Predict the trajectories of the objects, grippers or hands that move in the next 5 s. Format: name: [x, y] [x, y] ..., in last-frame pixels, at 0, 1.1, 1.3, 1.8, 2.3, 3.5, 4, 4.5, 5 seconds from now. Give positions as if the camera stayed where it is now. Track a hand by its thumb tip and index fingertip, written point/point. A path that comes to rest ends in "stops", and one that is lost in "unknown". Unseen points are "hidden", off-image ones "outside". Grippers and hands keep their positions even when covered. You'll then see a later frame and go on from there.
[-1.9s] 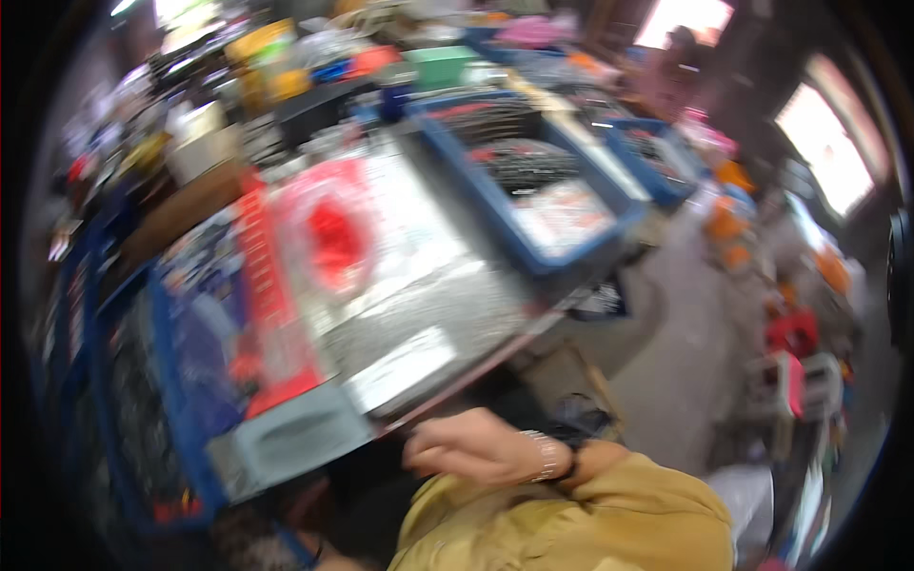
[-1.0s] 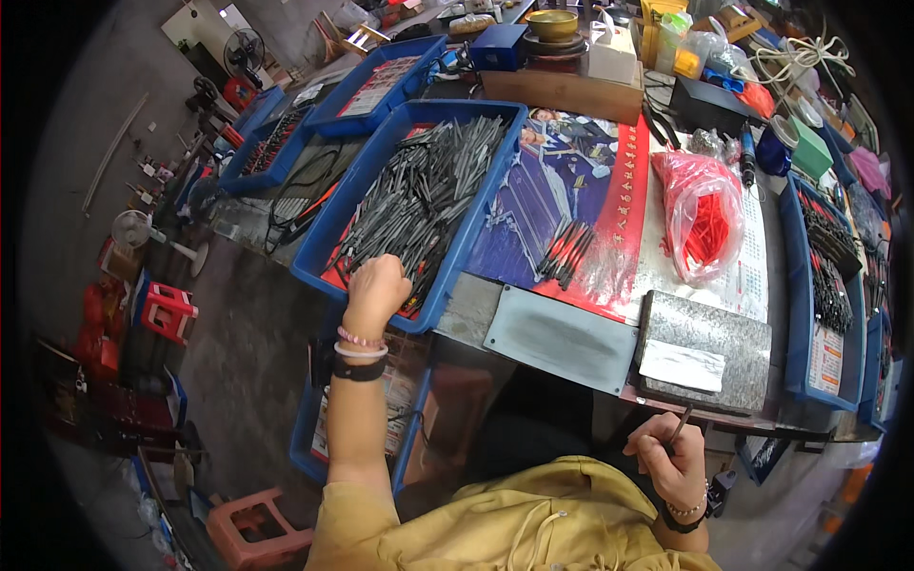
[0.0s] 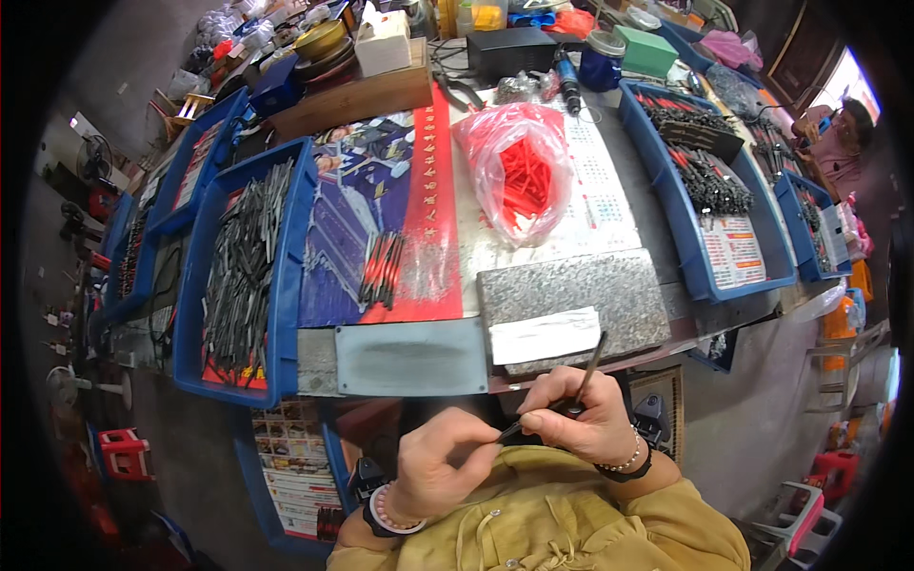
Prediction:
black-handled screwdriver: [577, 398] [513, 193] [511, 192] [507, 192] [568, 191] [573, 444] [554, 485] [565, 492] [676, 371]
thin dark metal tweezers: [511, 430] [473, 434] [476, 440] [487, 452] [479, 438] [517, 433] [511, 434] [530, 447] [505, 368]
red plastic sleeve: hidden hidden hidden hidden hidden [513, 423] [510, 430] [528, 447] [510, 366]
left hand: [490, 439]/[487, 427] [433, 424]/[436, 413] [437, 427]/[440, 419] [443, 433]/[449, 423] [436, 417]/[443, 407] [492, 407]/[502, 398] [492, 414]/[503, 404] [513, 446]/[528, 445] [478, 377]/[482, 383]
right hand: [521, 421]/[522, 409] [500, 222]/[522, 214] [503, 216]/[521, 211] [512, 212]/[520, 211] [542, 220]/[541, 213] [547, 448]/[526, 423] [536, 460]/[520, 436] [567, 458]/[548, 449] [645, 370]/[606, 355]

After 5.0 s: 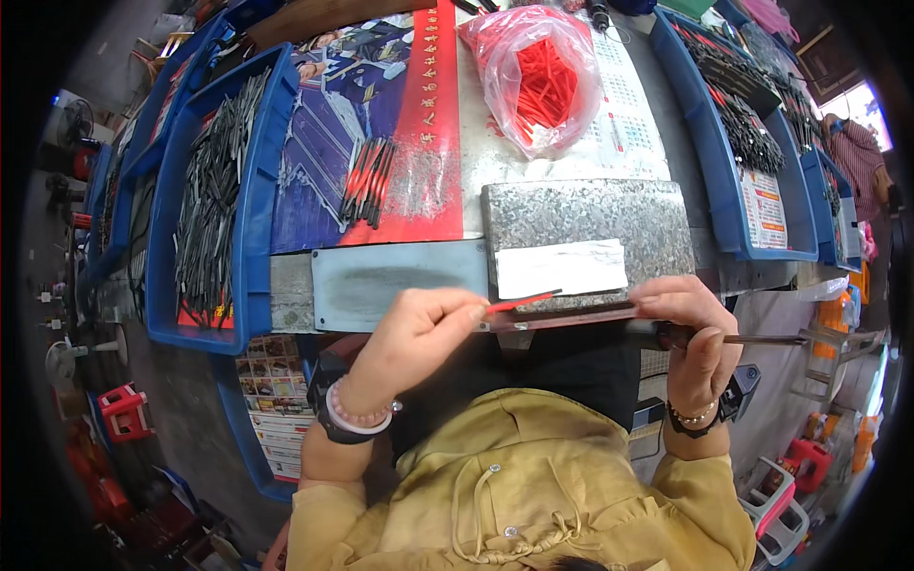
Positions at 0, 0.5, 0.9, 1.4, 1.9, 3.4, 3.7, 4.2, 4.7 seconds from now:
black-handled screwdriver: [723, 338] [595, 285] [657, 289] [722, 332] [629, 290] [685, 306] [660, 313] [640, 333] [672, 304]
thin dark metal tweezers: [511, 304] [507, 296] [509, 295] [565, 281] [534, 288] [563, 311] [561, 333] [554, 352] [569, 312]
red plastic sleeve: [517, 303] [508, 296] [512, 295] [568, 279] [537, 287] [563, 311] [565, 336] [554, 353] [569, 312]
left hand: [479, 314]/[483, 320] [484, 298]/[481, 313] [479, 297]/[482, 312] [534, 293]/[541, 279] [510, 295]/[514, 289] [501, 323]/[503, 312] [504, 345]/[508, 339] [517, 361]/[518, 351] [514, 324]/[524, 315]
right hand: [691, 333]/[640, 304] [550, 290]/[555, 275] [616, 273]/[589, 277] [731, 337]/[666, 293] [586, 285]/[577, 278] [662, 295]/[641, 286] [613, 318]/[611, 314] [585, 345]/[588, 341] [636, 292]/[634, 297]

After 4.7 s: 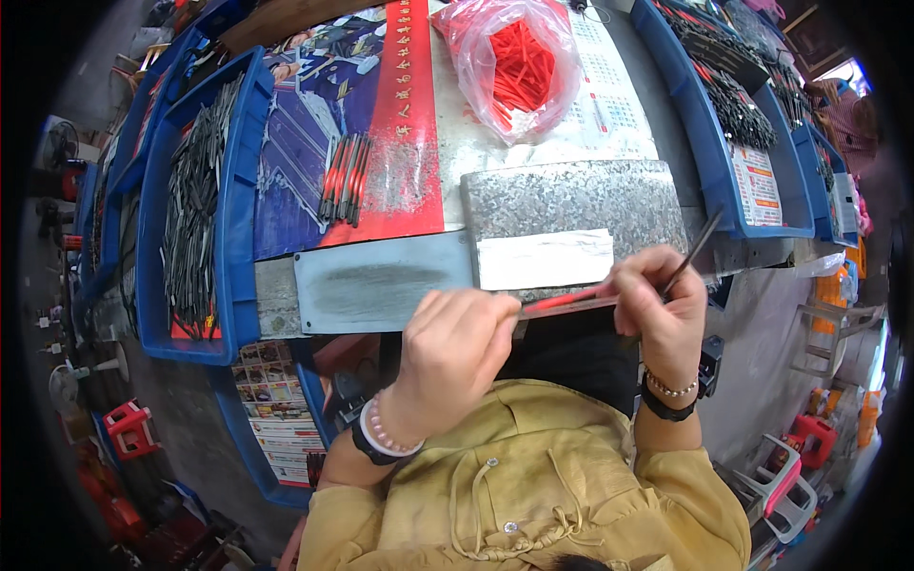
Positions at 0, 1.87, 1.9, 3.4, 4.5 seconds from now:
black-handled screwdriver: [665, 288] [723, 297] [710, 289] [631, 331] [595, 341]
thin dark metal tweezers: [557, 301] [557, 267] [556, 266] [337, 177] [327, 173]
red plastic sleeve: [557, 301] [559, 266] [560, 265] [337, 177] [327, 173]
left hand: [501, 317]/[511, 307] [505, 286]/[508, 289] [504, 287]/[508, 289] [329, 200]/[327, 197] [228, 290]/[218, 296]
right hand: [627, 277]/[625, 283] [708, 260]/[660, 236] [678, 249]/[645, 236] [597, 321]/[582, 325] [558, 344]/[549, 348]

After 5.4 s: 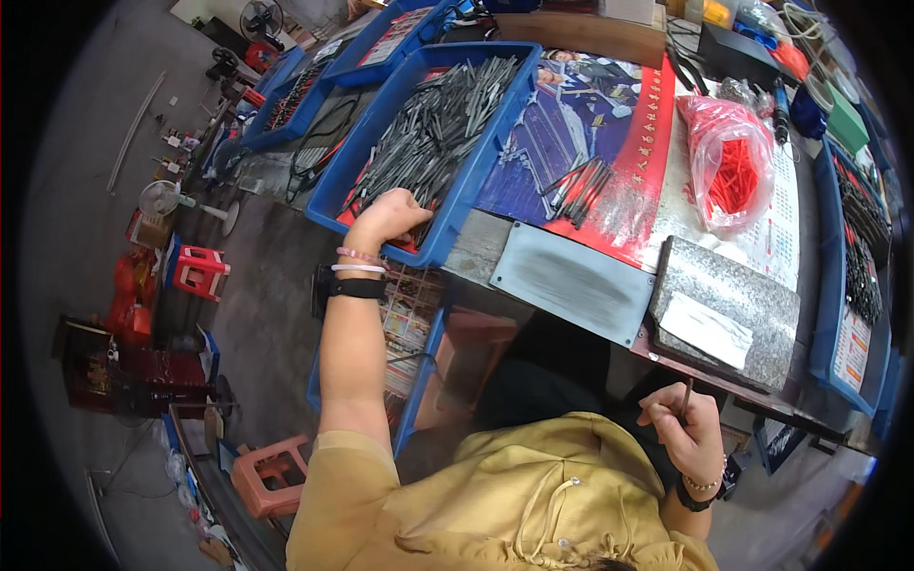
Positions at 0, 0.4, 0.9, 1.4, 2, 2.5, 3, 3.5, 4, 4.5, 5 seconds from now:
black-handled screwdriver: [684, 414] [671, 419] [695, 383] [736, 395] [709, 184] [732, 177] [770, 238] [715, 371] [723, 380] [719, 410] [687, 437]
thin dark metal tweezers: hidden hidden [621, 373] [668, 372] [601, 379] [598, 385] [599, 395] [657, 356] [656, 406] [650, 397] [646, 402]
red plastic sleeve: hidden hidden hidden hidden hidden hidden [741, 227] [662, 365] [704, 374] [687, 377] [652, 382]
left hand: [431, 216]/[413, 224] [416, 205]/[405, 211] [603, 380]/[599, 367] [625, 341]/[627, 334] [572, 355]/[580, 344] [572, 351]/[581, 345] [595, 338]/[600, 335] [641, 361]/[650, 349] [669, 372]/[677, 363] [654, 343]/[662, 338] [641, 345]/[647, 344]
right hand: [655, 411]/[649, 409] [642, 417]/[643, 412] [652, 387]/[661, 350] [702, 385]/[704, 379] [701, 210]/[709, 211] [715, 206]/[720, 206] [738, 234]/[736, 234] [683, 378]/[680, 366] [681, 375]/[682, 362] [675, 398]/[691, 376] [660, 412]/[665, 386]

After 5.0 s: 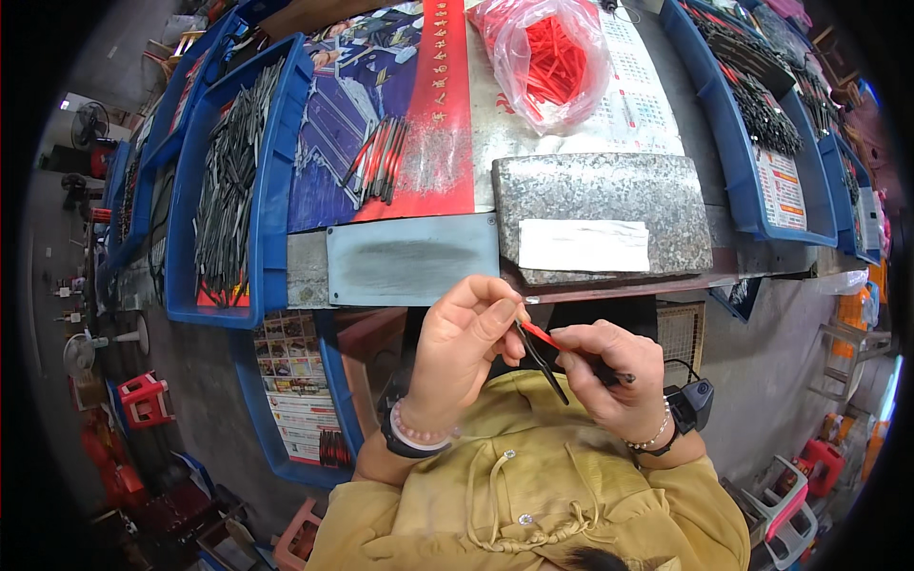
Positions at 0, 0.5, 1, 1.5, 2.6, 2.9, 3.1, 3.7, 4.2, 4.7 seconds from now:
black-handled screwdriver: [611, 375] [581, 381] [576, 398] [612, 397] [618, 397] [700, 294] [661, 255] [598, 244] [718, 252] [721, 296]
thin dark metal tweezers: [540, 361] [533, 340] [526, 349] [546, 340] [546, 362] [532, 252] [529, 254] [520, 258] [510, 218] [579, 247]
red plastic sleeve: [540, 334] [532, 327] [526, 336] [551, 342] [546, 362] [537, 251] [532, 253] [521, 258] [510, 218] [581, 247]
left hand: [502, 303]/[512, 297] [512, 300]/[517, 292] [506, 307]/[510, 298] [525, 326]/[541, 319] [526, 366]/[531, 365] [505, 255]/[510, 269] [501, 252]/[500, 270] [501, 255]/[498, 275] [471, 241]/[480, 237] [550, 261]/[556, 250]
right hand: [568, 359]/[555, 334] [551, 365]/[541, 341] [544, 372]/[532, 343] [588, 360]/[574, 348] [582, 367]/[568, 352] [708, 264]/[650, 269] [672, 231]/[617, 250] [557, 237]/[563, 247] [731, 226]/[661, 226] [665, 237]/[633, 240]

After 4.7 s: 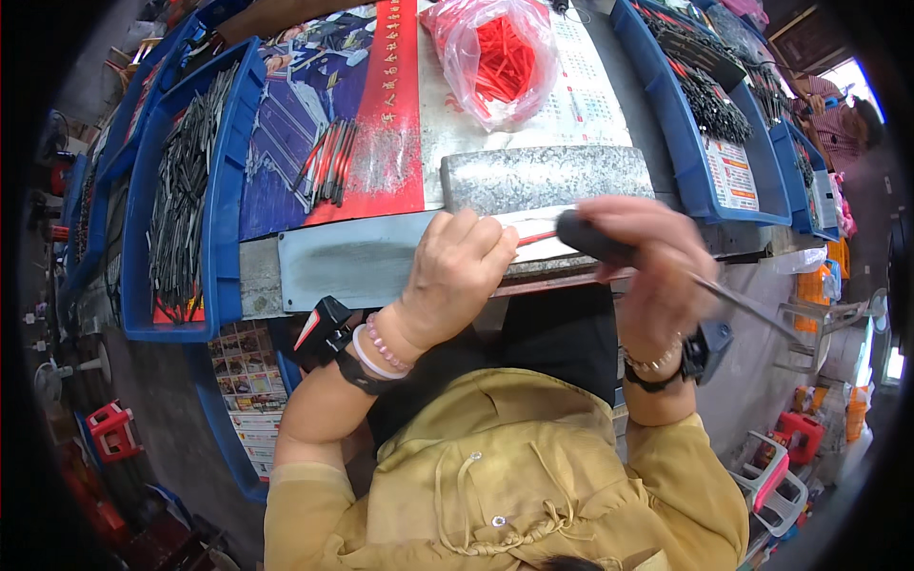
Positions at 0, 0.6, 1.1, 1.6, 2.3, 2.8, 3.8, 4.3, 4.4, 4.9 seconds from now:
black-handled screwdriver: [678, 271] [550, 207] [521, 234] [628, 216] [620, 290] [593, 306] [541, 316] [561, 307] [552, 316] [565, 324]
thin dark metal tweezers: [531, 238] [489, 240] [486, 241] [514, 241] [521, 317] [499, 332] [487, 336] [305, 179] [308, 154] hidden
red plastic sleeve: [533, 238] hidden hidden [516, 241] [522, 317] [499, 332] [487, 336] [305, 179] [308, 154] hidden
left hand: [503, 255]/[508, 243] [478, 247]/[474, 244] [473, 248]/[475, 241] [473, 247]/[470, 245] [455, 327]/[458, 320] [466, 346]/[474, 333] [456, 360]/[467, 345] [310, 214]/[312, 208] [296, 174]/[296, 175] [307, 185]/[300, 182]
right hand: [618, 218]/[586, 225] [503, 206]/[506, 211] [508, 211]/[510, 223] [594, 190]/[552, 204] [580, 292]/[563, 280] [538, 309]/[532, 306] [481, 337]/[494, 316] [522, 296]/[515, 296] [511, 316]/[505, 314] [525, 324]/[524, 323]

